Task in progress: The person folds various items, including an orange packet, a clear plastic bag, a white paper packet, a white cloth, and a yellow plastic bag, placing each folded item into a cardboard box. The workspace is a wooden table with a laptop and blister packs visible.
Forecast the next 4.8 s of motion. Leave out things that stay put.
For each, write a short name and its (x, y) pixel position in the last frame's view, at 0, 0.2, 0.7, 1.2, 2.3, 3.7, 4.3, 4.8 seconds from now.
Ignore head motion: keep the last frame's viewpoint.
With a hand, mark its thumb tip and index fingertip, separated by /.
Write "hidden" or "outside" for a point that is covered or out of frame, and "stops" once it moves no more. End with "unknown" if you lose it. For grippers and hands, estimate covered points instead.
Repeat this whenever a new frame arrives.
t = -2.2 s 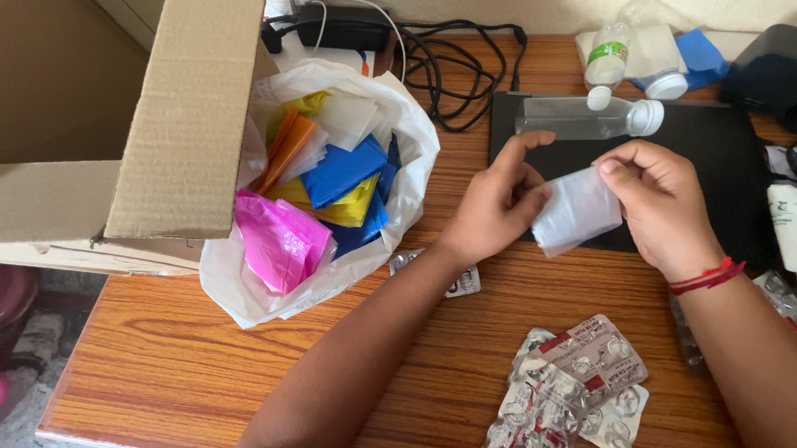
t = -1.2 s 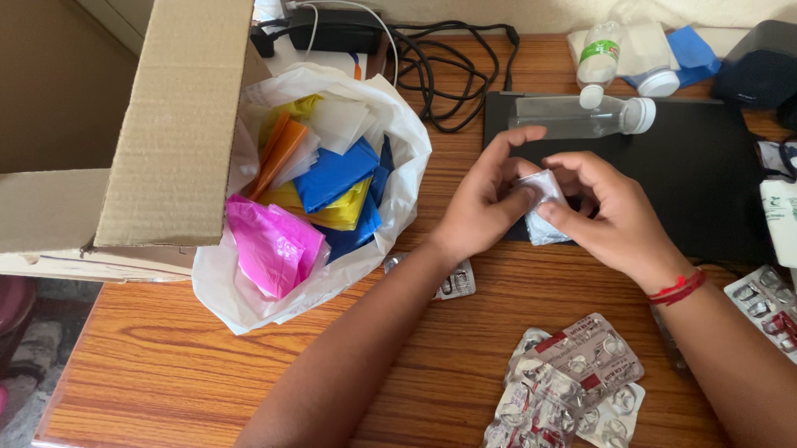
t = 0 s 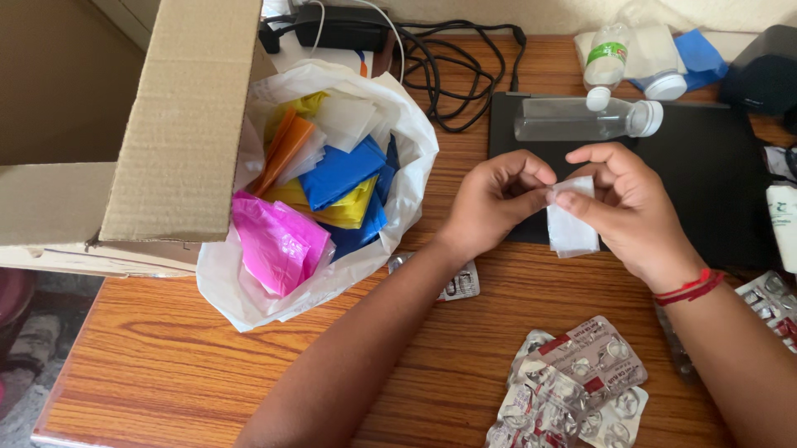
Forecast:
small clear plastic bag: (573, 218) (575, 216) (557, 197) (557, 203) (309, 143) (261, 154) stops
white plastic bag with green print: (785, 224) (785, 224) (785, 224) (785, 224) (785, 224) (785, 224) outside (545, 199)
left hand: (550, 196)/(551, 184) (552, 192)/(558, 184) (533, 175)/(538, 158) (541, 178)/(544, 173) (555, 209)/(566, 186) (527, 168)/(527, 158) (533, 175)/(531, 158) (535, 175)/(525, 129)
right hand: (564, 197)/(567, 163) (563, 195)/(569, 163) (562, 203)/(553, 188) (568, 197)/(560, 195) (360, 154)/(340, 137) (766, 178)/outside outside (579, 172)/(587, 136)

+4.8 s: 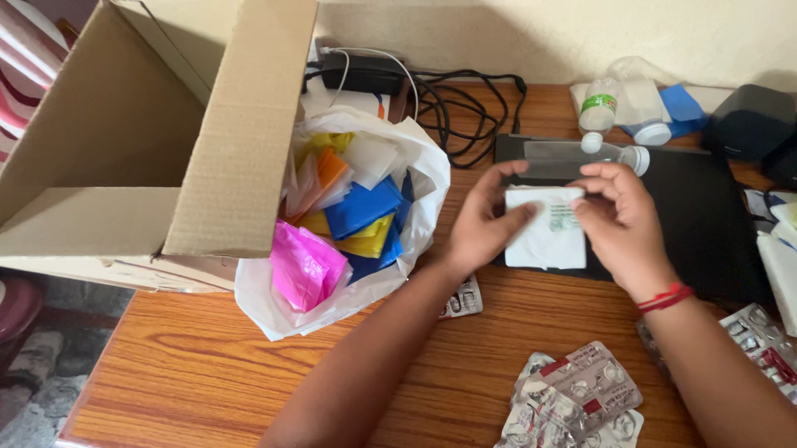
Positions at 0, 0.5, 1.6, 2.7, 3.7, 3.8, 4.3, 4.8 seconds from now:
white plastic bag with green print: (545, 228) (519, 214) (571, 211) (536, 233) (562, 243) (573, 238) (608, 231) (617, 227)
left hand: (537, 207)/(527, 166) (517, 194)/(496, 163) (551, 225)/(545, 193) (526, 205)/(539, 177) (527, 220)/(530, 192) (525, 220)/(532, 193) (533, 220)/(528, 195) (541, 251)/(547, 180)
right hand: (575, 204)/(582, 174) (524, 248)/(531, 203) (603, 189)/(588, 178) (541, 225)/(571, 161) (628, 214)/(631, 191) (663, 197)/(662, 179) (725, 192)/(757, 163) (747, 179)/(761, 162)

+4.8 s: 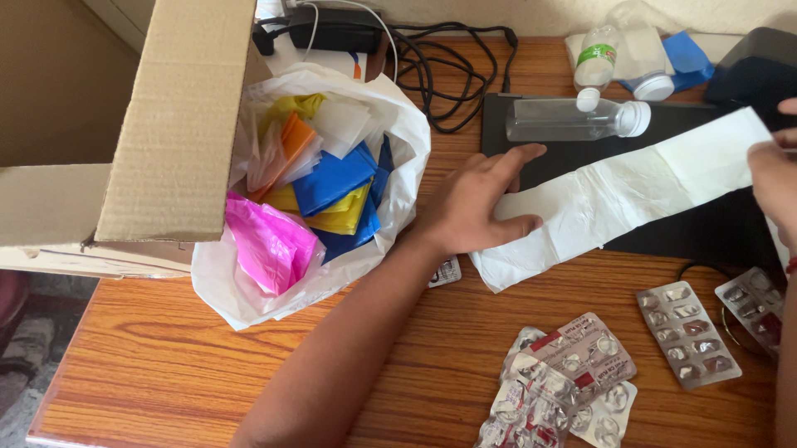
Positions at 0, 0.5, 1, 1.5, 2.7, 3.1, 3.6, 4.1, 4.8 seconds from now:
white plastic bag with green print: (616, 197) (574, 216) (566, 220) (557, 230) (586, 221) (593, 219) (583, 235) (572, 218) (561, 208)
left hand: (534, 225)/(540, 147) (535, 223)/(544, 158) (534, 217)/(541, 152) (524, 184)/(520, 153) (551, 193)/(547, 157) (568, 252)/(583, 201) (559, 231)/(573, 168) (536, 199)/(544, 155) (527, 189)/(537, 181)
right hand: (756, 140)/(771, 122) (634, 185)/(688, 134) (631, 193)/(654, 170) (593, 197)/(604, 157) (619, 174)/(607, 155) (600, 204)/(625, 162) (583, 218)/(586, 164) (591, 195)/(588, 153) (614, 170)/(595, 158)

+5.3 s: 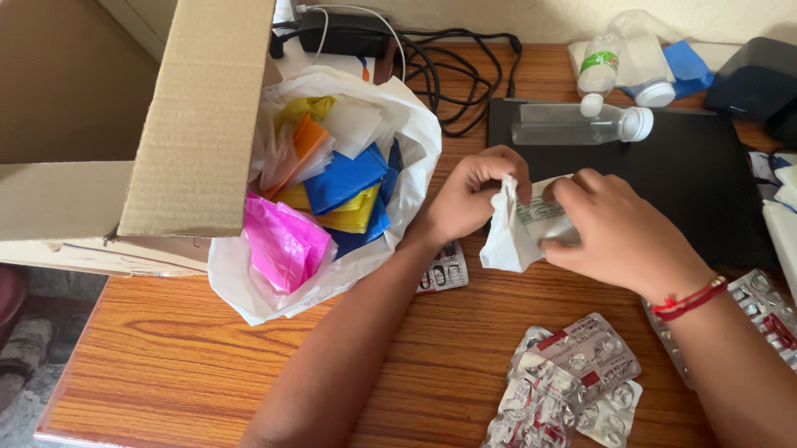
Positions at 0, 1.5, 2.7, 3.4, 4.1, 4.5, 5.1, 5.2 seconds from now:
white plastic bag with green print: (529, 224) (602, 198) (587, 193) (590, 197) (586, 198) (581, 195) stops
left hand: (520, 199)/(525, 201) (560, 280)/(580, 227) (543, 222)/(564, 198) (546, 228)/(559, 208) (540, 233)/(565, 184) (524, 196)/(541, 171) (526, 248)/(552, 222) (531, 255)/(563, 224)
right hand: (546, 249)/(559, 204) (652, 170)/(650, 178) (638, 185)/(653, 199) (626, 191)/(657, 205) (618, 197)/(640, 209) (613, 197)/(623, 200) (622, 189)/(637, 201) (623, 187)/(634, 197)

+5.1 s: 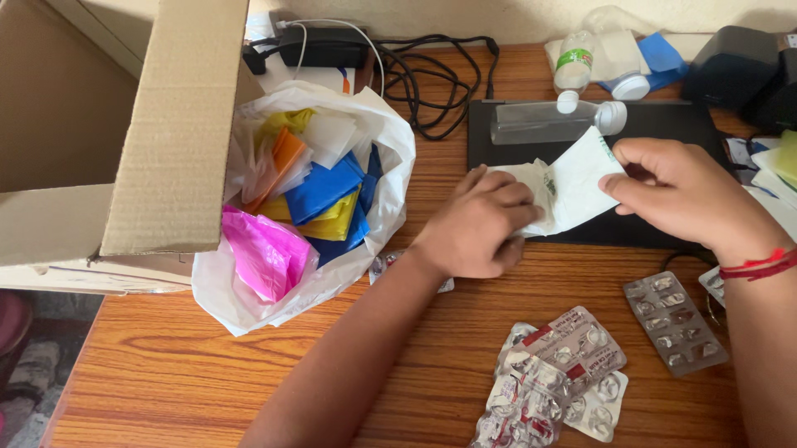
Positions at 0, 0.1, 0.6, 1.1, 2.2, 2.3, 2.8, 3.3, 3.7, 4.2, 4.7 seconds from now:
white plastic bag with green print: (560, 189) (559, 190) (510, 204) (514, 201) (551, 188) (551, 189) (548, 197) (556, 191) (571, 179) (284, 111) (319, 160)
left hand: (511, 245)/(535, 218) (517, 252)/(546, 219) (475, 164)/(475, 168) (495, 191)/(507, 151) (518, 187)/(507, 179) (519, 187)/(509, 185) (520, 194)/(502, 203) (488, 184)/(490, 191) (507, 186)/(504, 202) (535, 205)/(529, 190) (537, 210)/(540, 205)
right hand: (601, 182)/(617, 193) (603, 179)/(615, 189) (530, 214)/(523, 201) (524, 216)/(546, 187) (552, 182)/(547, 162) (551, 184)/(547, 165) (547, 185)/(542, 178) (562, 178)/(553, 159) (585, 164)/(573, 137) (311, 129)/(271, 94) (306, 220)/(273, 183)

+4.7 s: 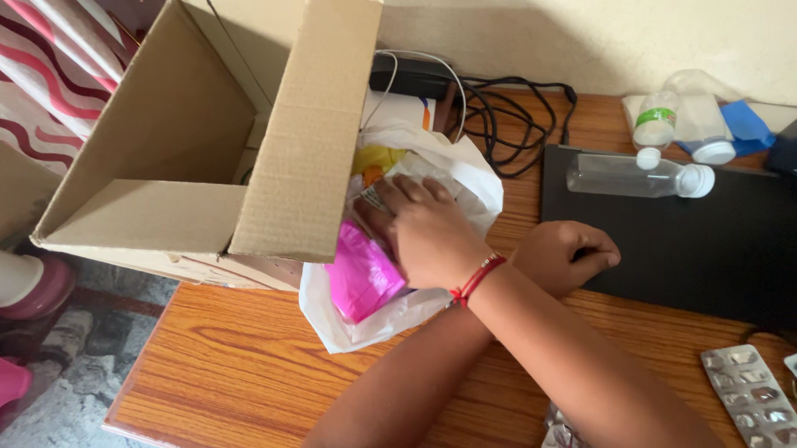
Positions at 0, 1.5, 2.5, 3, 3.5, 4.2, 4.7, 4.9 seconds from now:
plain white plastic bag: hidden outside (621, 250) (633, 243) (648, 239) (630, 266) (662, 255) (659, 255)
left hand: (613, 262)/(614, 257) (601, 247)/(617, 233) (622, 251)/(611, 234) (614, 242)/(598, 196) (612, 245)/(587, 178) (613, 262)/(602, 220) (586, 243)/(589, 206) (619, 309)/(614, 237)
right hand: (387, 242)/(361, 203) outside (648, 233)/(624, 214) (662, 238)/(647, 196) (688, 206)/(648, 194) (638, 252)/(635, 224) (724, 231)/(743, 201) (698, 252)/(705, 198)

